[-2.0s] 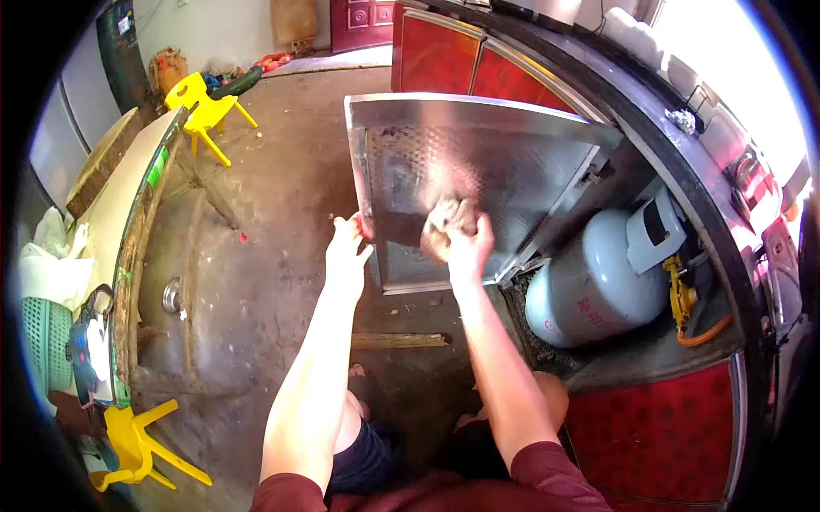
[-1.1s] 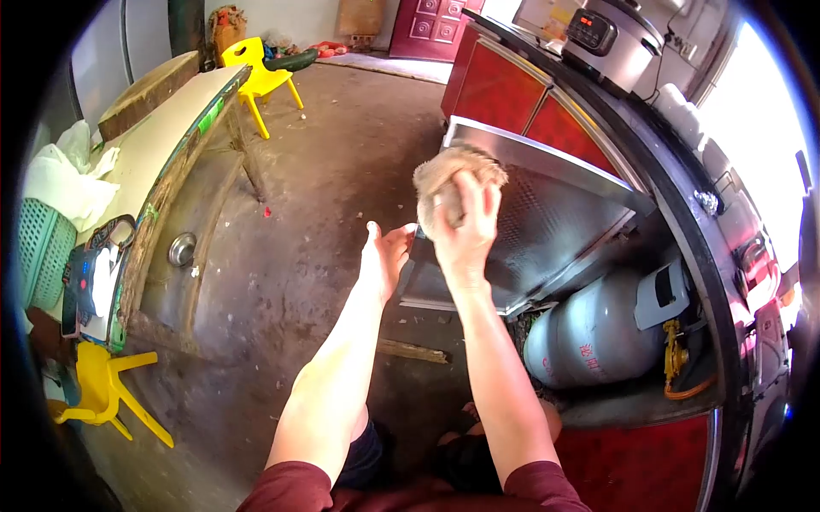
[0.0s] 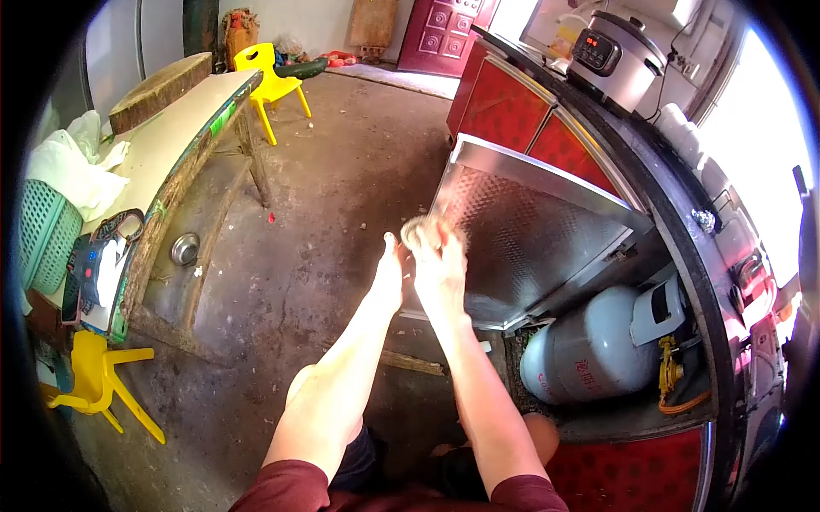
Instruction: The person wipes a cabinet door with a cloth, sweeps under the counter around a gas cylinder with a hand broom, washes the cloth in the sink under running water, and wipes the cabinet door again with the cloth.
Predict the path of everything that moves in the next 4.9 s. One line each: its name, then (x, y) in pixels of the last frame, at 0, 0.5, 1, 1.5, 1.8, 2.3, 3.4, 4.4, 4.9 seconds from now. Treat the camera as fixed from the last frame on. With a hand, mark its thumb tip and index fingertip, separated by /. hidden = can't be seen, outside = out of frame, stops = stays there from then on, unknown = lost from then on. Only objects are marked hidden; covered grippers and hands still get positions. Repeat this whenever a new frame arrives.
beige cleaning cloth: (430, 234) (421, 310) (436, 251) (429, 315) (431, 320) (408, 314) (414, 321) (498, 326) (489, 334)
metal cabinet door: (525, 237) (515, 230) (515, 230) (515, 230) (515, 230) (513, 225) (521, 228) (491, 229) (488, 230)
left hand: (388, 233)/(420, 237) (396, 291)/(398, 294) (430, 265)/(415, 247) (409, 320)/(409, 306) (393, 319)/(388, 313) (397, 324)/(394, 305) (395, 321)/(394, 307) (412, 301)/(402, 292) (406, 303)/(396, 290)
right hand: (423, 256)/(419, 233) (434, 297)/(434, 292) (442, 267)/(450, 250) (441, 311)/(432, 303) (450, 316)/(445, 310) (406, 312)/(407, 312) (409, 317)/(417, 314) (508, 325)/(509, 320) (492, 324)/(494, 323)

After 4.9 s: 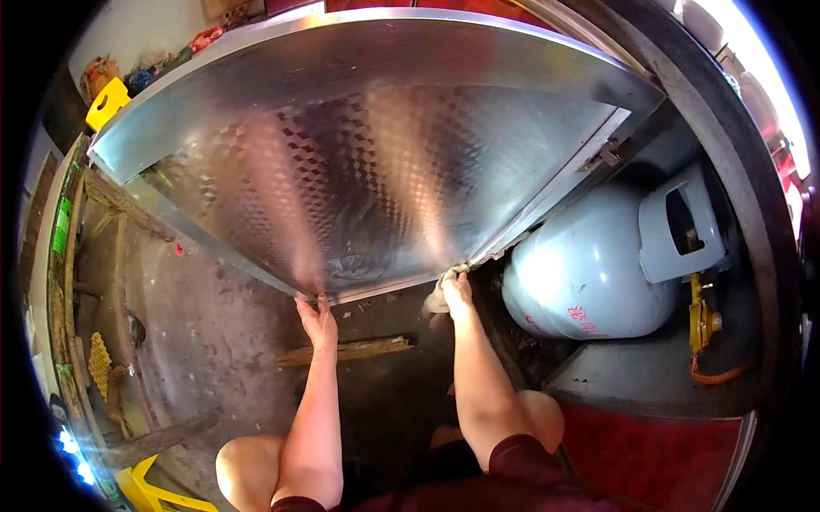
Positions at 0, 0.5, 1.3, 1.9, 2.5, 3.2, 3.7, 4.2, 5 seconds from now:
beige cleaning cloth: (443, 289) (362, 332) (337, 306) (337, 310) (428, 303) (331, 329) (443, 277) (476, 265) (546, 200)
metal cabinet door: (378, 166) (383, 167) (420, 150) (423, 146) (404, 165) (400, 165) (391, 167) (400, 177) (400, 177)
left hand: (322, 296)/(306, 284) (332, 334)/(350, 330) (319, 318)/(310, 287) (318, 321)/(308, 287) (319, 326)/(313, 293) (318, 318)/(309, 297) (348, 316)/(322, 296) (458, 294)/(439, 259) (529, 241)/(558, 214)
right hand: (442, 277)/(445, 271) (371, 320)/(362, 312) (330, 329)/(328, 301) (323, 328)/(329, 298) (441, 304)/(431, 292) (328, 311)/(317, 312) (451, 267)/(447, 271) (491, 252)/(482, 236) (563, 278)/(554, 258)

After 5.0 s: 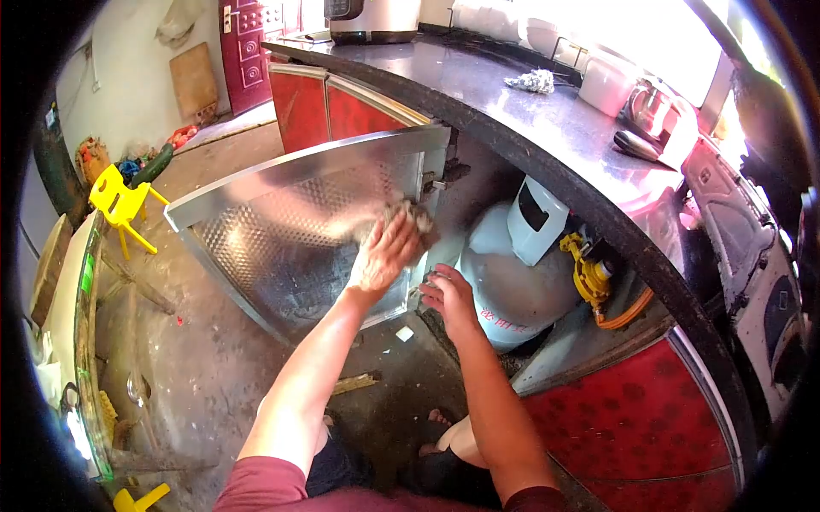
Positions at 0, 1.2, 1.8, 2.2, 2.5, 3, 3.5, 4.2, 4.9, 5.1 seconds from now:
beige cleaning cloth: (405, 227) (446, 209) (524, 275) (550, 269) (550, 275) (481, 227) (482, 236) (547, 282) (515, 341) (519, 322)
left hand: (402, 256)/(415, 233) (426, 246)/(437, 233) (528, 317)/(545, 294) (570, 304)/(583, 285) (560, 320)/(570, 311) (499, 243)/(492, 214) (504, 254)/(494, 229) (515, 289)/(525, 262) (497, 292)/(525, 265) (494, 294)/(524, 267)
right hand: (436, 277)/(436, 267) (453, 254)/(457, 246) (540, 309)/(554, 303) (571, 310)/(581, 301) (565, 313)/(564, 302) (502, 302)/(528, 271) (515, 303)/(528, 280) (562, 284)/(583, 280) (531, 322)/(518, 313) (527, 309)/(514, 299)

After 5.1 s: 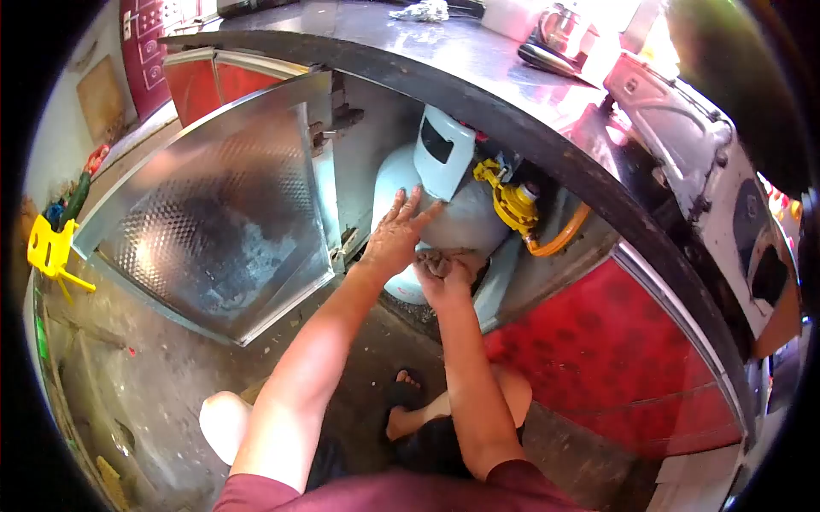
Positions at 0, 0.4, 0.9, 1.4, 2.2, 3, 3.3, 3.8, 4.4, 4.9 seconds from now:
beige cleaning cloth: (448, 264) (455, 288) (428, 272) (420, 237) (394, 279) (410, 172) (391, 150) (399, 242) (470, 302) (550, 220)
left hand: (411, 239)/(438, 204) (405, 276)/(419, 248) (391, 350)/(390, 334) (365, 342)/(365, 328) (347, 342)/(348, 334) (411, 182)/(398, 154) (383, 171)/(381, 164) (420, 256)/(413, 243) (487, 317)/(484, 297) (539, 247)/(545, 237)
right hand: (453, 249)/(439, 241) (466, 271)/(457, 274) (425, 271)/(421, 261) (411, 255)/(426, 247) (405, 262)/(397, 259) (419, 222)/(421, 202) (417, 229)/(417, 209) (431, 251)/(431, 249) (457, 308)/(468, 315) (491, 268)/(492, 264)

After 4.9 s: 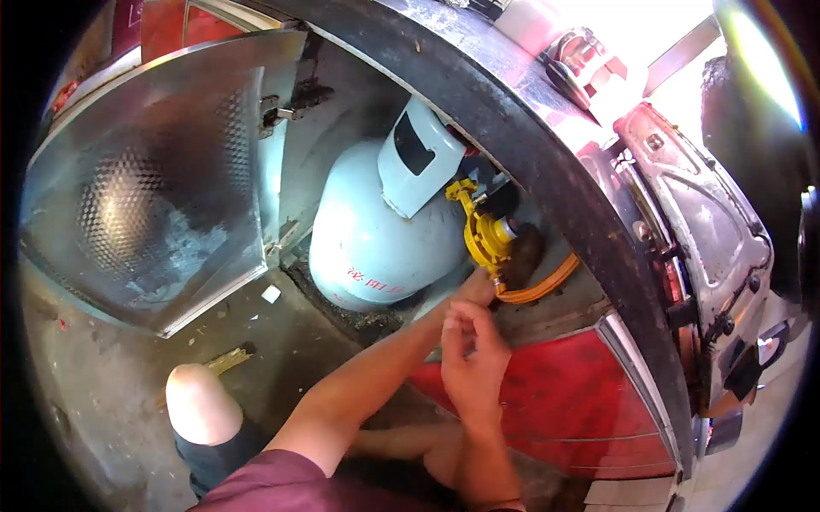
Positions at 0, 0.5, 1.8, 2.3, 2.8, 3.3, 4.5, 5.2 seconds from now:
beige cleaning cloth: (519, 256) (457, 316) (550, 328) (424, 366) (428, 370) (392, 364) (391, 323) (411, 317)
left hand: (502, 284)/(510, 274) (457, 352)/(458, 353) (553, 372)/(563, 351) (422, 391)/(427, 367) (436, 397)/(423, 364) (398, 370)/(387, 356) (388, 330)/(391, 327) (359, 368)/(365, 363)
right hand: (455, 317)/(456, 311) (384, 355)/(386, 349) (574, 404)/(575, 395) (482, 395)/(485, 384) (446, 392)/(435, 375) (409, 375)/(399, 365) (389, 334)/(393, 326) (392, 335)/(395, 333)

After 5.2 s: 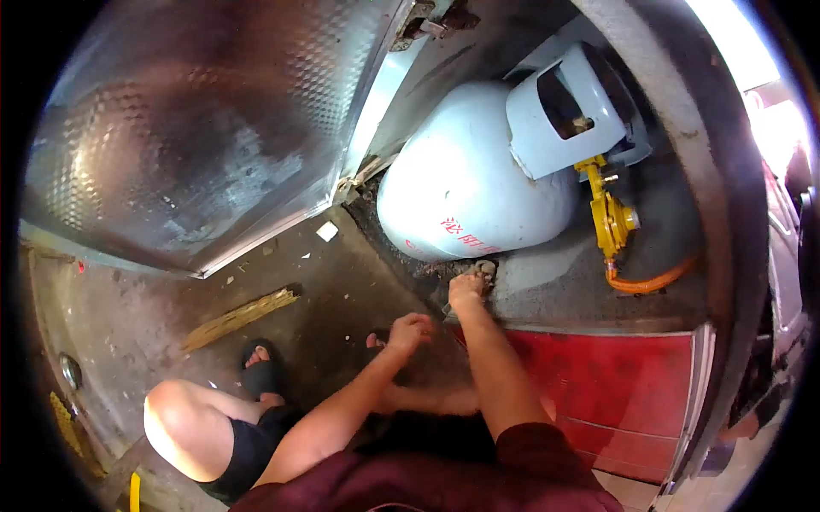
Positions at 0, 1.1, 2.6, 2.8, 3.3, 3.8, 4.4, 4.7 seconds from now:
beige cleaning cloth: (479, 275) (579, 247) (224, 411) (176, 426) hidden hidden hidden hidden
left hand: (424, 324)/(429, 319) (581, 250)/(583, 242) (172, 417)/(187, 396) (144, 459)/(143, 414) unknown
right hand: (458, 291)/(459, 289) (537, 292)/(545, 270) (272, 357)/(257, 338) (189, 398)/(166, 370) (143, 484)/(110, 450) (306, 326)/(305, 327) (281, 322)/(278, 311) (286, 347)/(284, 333)

